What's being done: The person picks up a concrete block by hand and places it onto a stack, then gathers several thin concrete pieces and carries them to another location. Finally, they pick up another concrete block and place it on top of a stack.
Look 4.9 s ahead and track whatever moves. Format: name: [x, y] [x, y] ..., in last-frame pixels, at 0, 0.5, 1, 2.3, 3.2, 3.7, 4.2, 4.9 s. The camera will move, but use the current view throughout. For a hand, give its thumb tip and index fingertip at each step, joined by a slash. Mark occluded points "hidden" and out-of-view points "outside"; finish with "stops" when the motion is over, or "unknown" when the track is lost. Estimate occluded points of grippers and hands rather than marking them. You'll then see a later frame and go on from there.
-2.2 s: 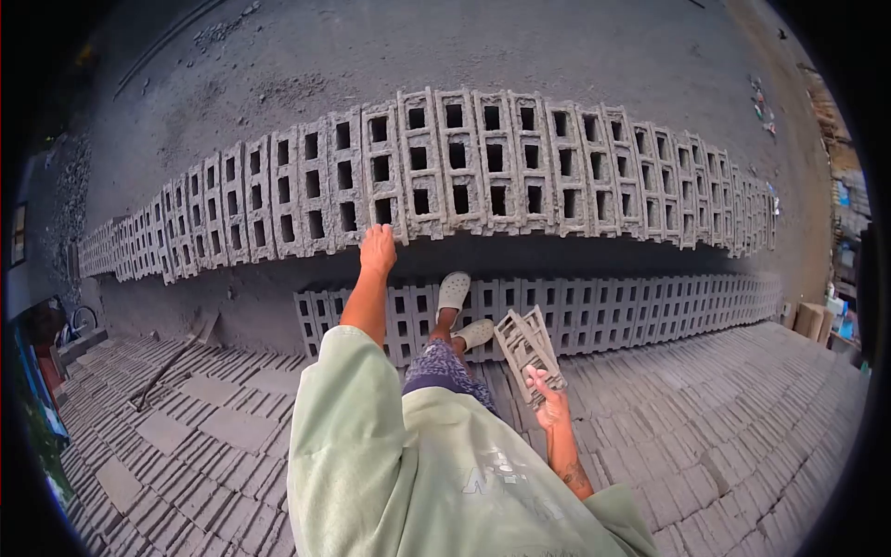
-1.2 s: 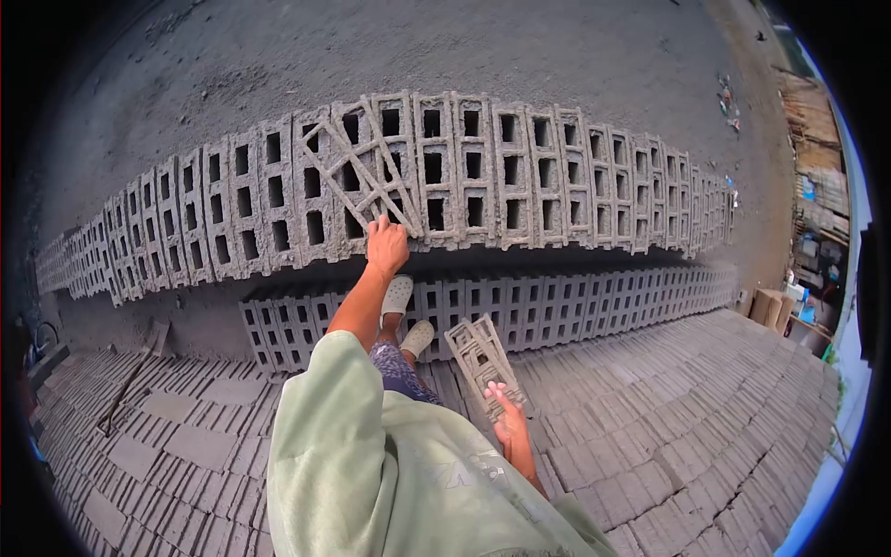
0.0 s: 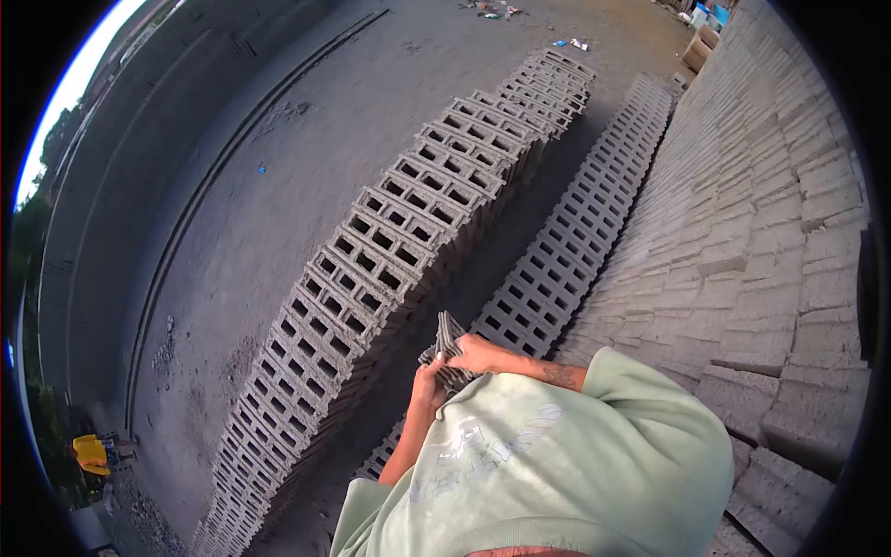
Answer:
bundle of thin ladder-shaped concrete pieces: [450, 338] [507, 326] [475, 289] [390, 337] [374, 343] [546, 278] [399, 313] [351, 348]
bundle of thin ladder-shaped concrete pieces: [445, 370] [367, 453] [254, 479] [326, 408] [341, 397] [269, 519] [326, 409] [363, 368]
left hand: [441, 354]/[450, 354] [336, 474]/[344, 477] [305, 460]/[307, 468] [356, 442]/[351, 450] [378, 433]/[374, 443] [275, 500]/[274, 506] [342, 447]/[339, 456] [410, 406]/[404, 406]
right hand: [447, 362]/[457, 358] [533, 294]/[538, 302] [463, 280]/[468, 288] [410, 325]/[418, 326] [387, 347]/[393, 345] [527, 249]/[535, 252] [415, 299]/[422, 298] [363, 343]/[373, 345]

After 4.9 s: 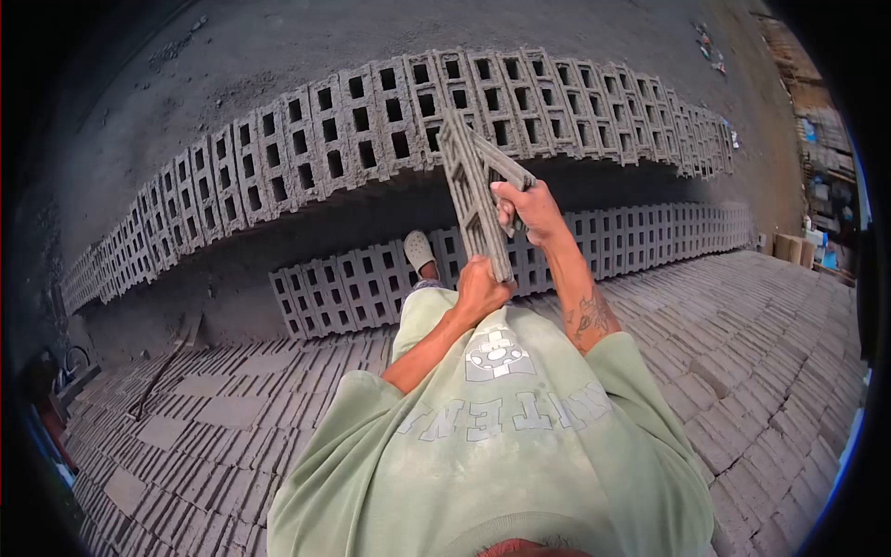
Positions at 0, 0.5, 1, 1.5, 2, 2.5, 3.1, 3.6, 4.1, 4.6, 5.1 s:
bundle of thin ladder-shaped concrete pieces: [504, 174] [527, 234] [414, 268] [235, 330] [173, 377] [131, 387] [121, 340] [97, 340] [71, 337] [72, 361] [64, 358]
bundle of thin ladder-shaped concrete pieces: [473, 198] [422, 213] [377, 230] hidden hidden hidden hidden hidden hidden hidden hidden
left hand: [491, 274]/[483, 269] [443, 228]/[438, 230] [381, 244]/[362, 244] [203, 352]/[197, 340] [206, 357]/[211, 342] [171, 389]/[170, 381] [134, 373]/[138, 374] [106, 368]/[111, 368] [81, 358]/[84, 358] [77, 379]/[80, 379] [69, 376]/[71, 376]
right hand: [527, 184]/[532, 195] [526, 218]/[529, 226] [402, 248]/[378, 247] [218, 314]/[219, 307] [128, 456]/[137, 445] [88, 404]/[99, 401] [108, 306]/[111, 303] [86, 315]/[89, 313] [60, 318]/[62, 316] [64, 343]/[67, 341] [57, 343]/[59, 341]

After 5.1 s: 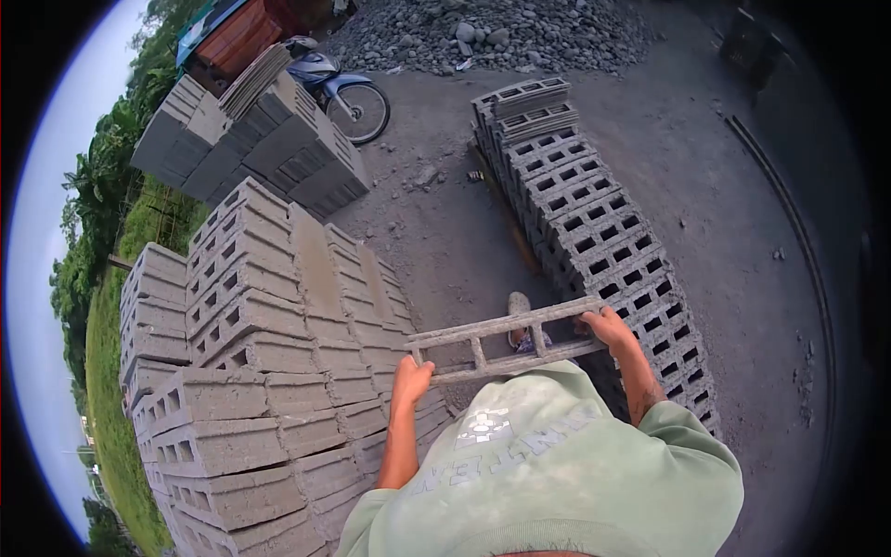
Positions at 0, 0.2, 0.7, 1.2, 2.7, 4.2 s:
bundle of thin ladder-shaped concrete pieces: [507, 343] [470, 207] [389, 69] [423, 15] [523, 66] [509, 61]
left hand: [428, 365]/[423, 365] [414, 273]/[408, 278] [359, 122]/[355, 129] [400, 43]/[396, 46] [538, 79]/[543, 81] [473, 138]/[478, 142]
right hand: [579, 316]/[576, 315] [534, 214]/[536, 210] [445, 97]/[448, 99] [464, 52]/[468, 58] [486, 101]/[480, 106] [376, 185]/[376, 191]

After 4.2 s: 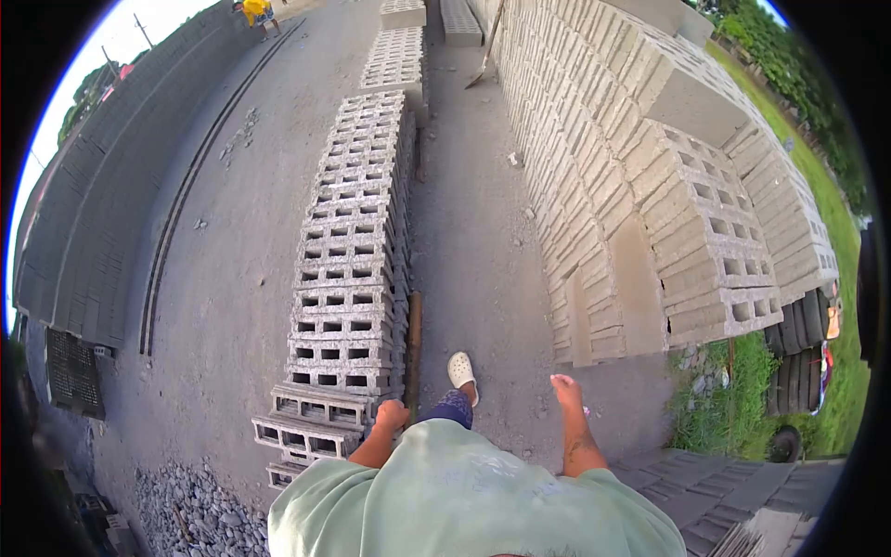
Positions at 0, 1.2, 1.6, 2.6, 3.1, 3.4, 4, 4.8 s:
left hand: [403, 407]/[400, 403] [437, 27]/[450, 26] outside outside outside outside outside outside
right hand: [549, 374]/[552, 374] [438, 25]/[430, 25] [464, 22]/[463, 26] [474, 16]/[474, 19] [481, 21]/[480, 22] outside outside outside

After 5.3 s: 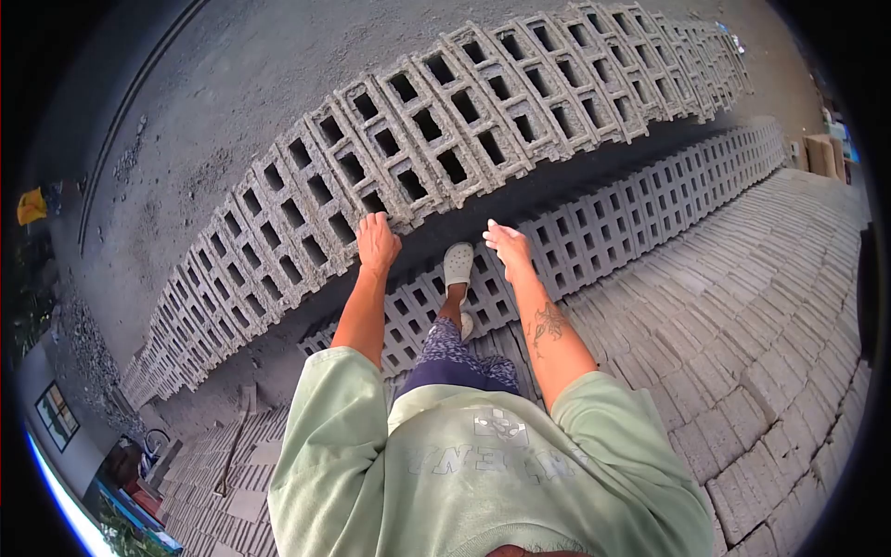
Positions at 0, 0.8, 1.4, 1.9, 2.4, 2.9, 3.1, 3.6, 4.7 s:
small bunch of thin gray concrete frames: [434, 128] [472, 115] [466, 135] [496, 136] [693, 281] [728, 274] [711, 256] [699, 247] [706, 252]
thin ladder-shaped concrete piece: [348, 164] [383, 133] [438, 187] [541, 279] [659, 290] hidden hidden hidden hidden
small bunch of thin gray concrete frames: hidden hidden hidden hidden hidden hidden [521, 90] [535, 73] [601, 57]
left hand: [392, 235]/[386, 218] [433, 208]/[422, 199] [469, 256]/[456, 246] [520, 311]/[518, 314] [672, 305]/[656, 304] [712, 301]/[708, 287] [680, 226]/[676, 210] [542, 153]/[537, 145] [613, 135]/[603, 117]
right hand: [489, 223]/[488, 228] [502, 162]/[521, 180] [513, 171]/[525, 183] [528, 180]/[531, 190] [679, 293]/[675, 277] [724, 281]/[710, 274] [708, 278]/[702, 272] [694, 285]/[689, 280] [694, 297]/[693, 294]

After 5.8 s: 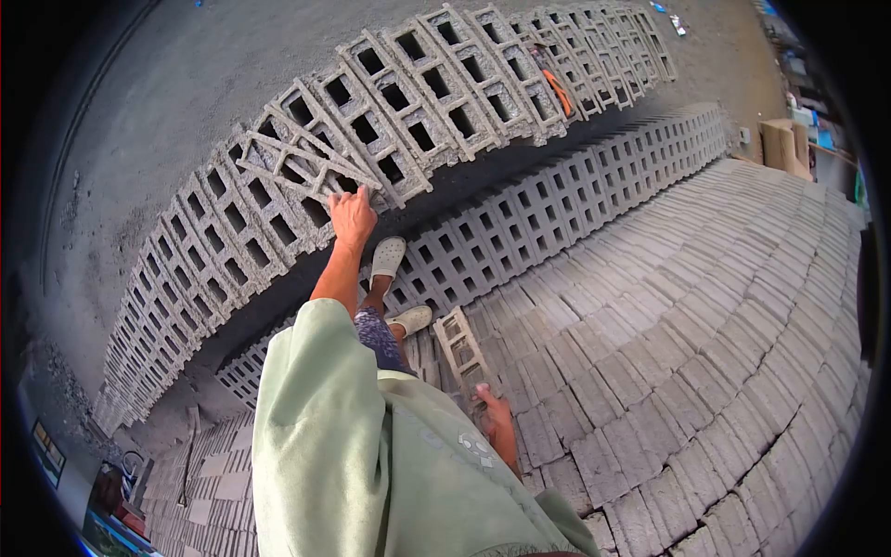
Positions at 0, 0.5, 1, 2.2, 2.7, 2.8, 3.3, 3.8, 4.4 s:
small bunch of thin gray concrete frames: [462, 355] [465, 367] [478, 372] [585, 339] [237, 376] [164, 406] [484, 331] [157, 393] [478, 333]
small bunch of thin gray concrete frames: [309, 156] [345, 154] [348, 156] [221, 485] [145, 477] [164, 472] [201, 502] [165, 468] [179, 499]
left hand: [367, 207]/[365, 191] [416, 199]/[412, 187] [394, 216]/[380, 207] [196, 498]/[207, 501] [208, 436]/[211, 442] [265, 423]/[265, 427] [190, 492]/[194, 500] [271, 415]/[268, 423] [168, 482]/[171, 490]
right hand: [478, 389]/[482, 384] [476, 397]/[480, 394] [488, 391]/[491, 385] [642, 314]/[636, 327] [230, 371]/[245, 373] [181, 422]/[190, 413] [548, 312]/[556, 306] [179, 411]/[193, 411] [523, 290]/[545, 305]

